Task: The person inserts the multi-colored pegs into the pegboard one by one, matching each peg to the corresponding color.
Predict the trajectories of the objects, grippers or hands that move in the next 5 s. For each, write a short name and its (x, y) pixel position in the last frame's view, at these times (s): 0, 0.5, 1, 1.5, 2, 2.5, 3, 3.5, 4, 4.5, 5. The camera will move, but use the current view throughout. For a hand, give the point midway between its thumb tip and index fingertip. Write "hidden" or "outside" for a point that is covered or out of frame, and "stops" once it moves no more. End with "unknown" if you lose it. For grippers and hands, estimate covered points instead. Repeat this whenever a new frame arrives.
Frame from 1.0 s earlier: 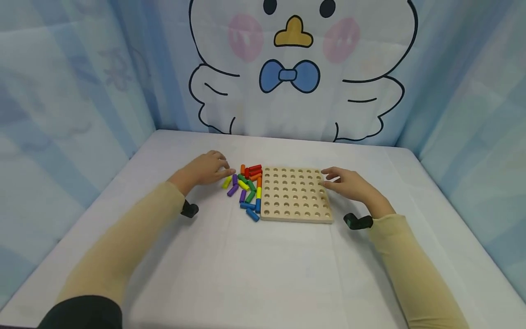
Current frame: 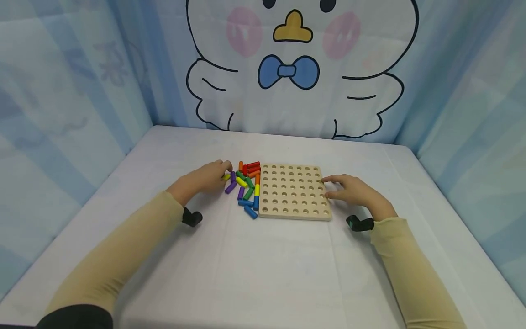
yellow peg: (226, 177) (232, 169) (251, 157) (261, 159) (266, 161) (266, 162) (267, 163) stops
yellow peg: (242, 182) (242, 182) (242, 182) (242, 182) (242, 182) (242, 182) (242, 182) (242, 182) (242, 182) (247, 188) (253, 181)
left hand: (231, 177) (237, 172) (255, 159) (263, 157) (268, 158) (269, 160) (269, 160) (268, 163) (251, 184) (251, 189) (259, 186)

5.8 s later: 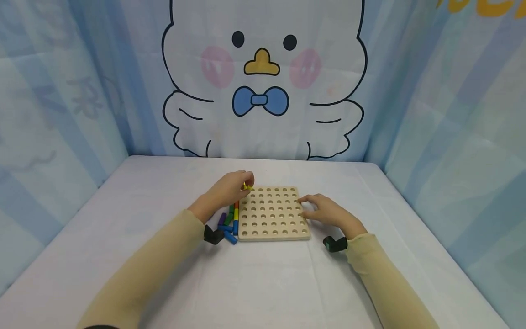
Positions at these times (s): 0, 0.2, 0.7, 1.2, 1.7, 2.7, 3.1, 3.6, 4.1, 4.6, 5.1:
yellow peg: (237, 215) (237, 215) (237, 215) (237, 215) (237, 215) (237, 215) (237, 215) (237, 212) (237, 214) (235, 209) (241, 200)
left hand: (253, 189) (254, 187) (253, 183) (253, 183) (254, 183) (255, 188) (245, 208) (243, 215) (241, 216) (240, 215) (248, 201)

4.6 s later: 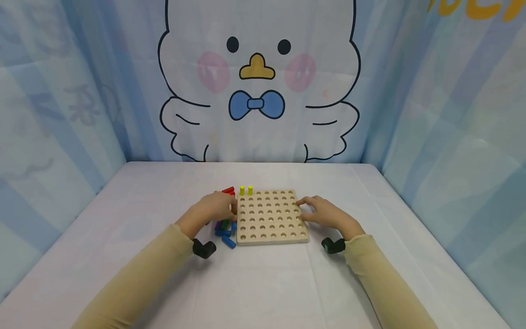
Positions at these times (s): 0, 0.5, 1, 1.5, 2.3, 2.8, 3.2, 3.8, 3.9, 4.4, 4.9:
yellow peg: (233, 212) (238, 203) (252, 186) (255, 185) (258, 189) stops
left hand: (238, 218) (245, 204) (254, 186) (256, 181) (260, 186) (260, 185) (259, 185) (262, 187) (263, 188) (266, 190) (262, 184)

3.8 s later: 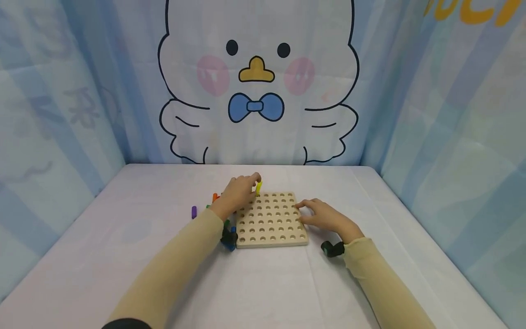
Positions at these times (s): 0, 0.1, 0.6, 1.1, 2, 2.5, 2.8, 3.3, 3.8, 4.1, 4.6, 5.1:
left hand: (261, 189) (263, 190) (265, 192) (261, 186) (263, 187) (263, 191) (258, 190) (236, 189) (228, 193) (227, 193) (231, 182) (237, 181)

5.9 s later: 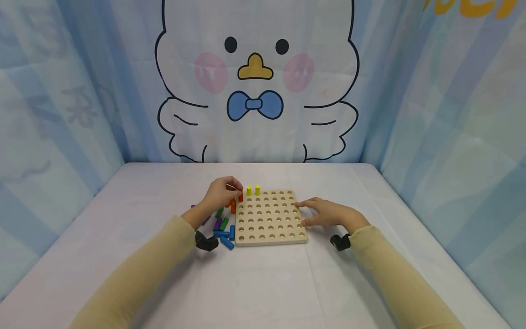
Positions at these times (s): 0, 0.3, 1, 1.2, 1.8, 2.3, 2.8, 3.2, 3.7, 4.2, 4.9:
red peg: hidden hidden hidden hidden (216, 201) (217, 198) (226, 189) (234, 183) (241, 186) (247, 193) (248, 196)
left hand: (243, 191) (243, 195) (234, 189) (228, 189) (224, 195) (222, 198) (230, 193) (239, 185) (245, 182) (250, 187) (252, 194)

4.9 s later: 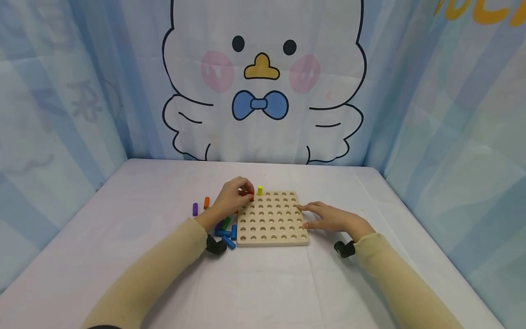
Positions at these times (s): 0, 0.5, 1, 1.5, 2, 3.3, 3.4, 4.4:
red peg: (230, 195) (230, 195) (230, 195) (230, 195) (230, 194) (244, 182) (247, 182) (258, 191)
left hand: (255, 194) (253, 195) (243, 183) (232, 189) (228, 194) (248, 182) (251, 182) (262, 188)

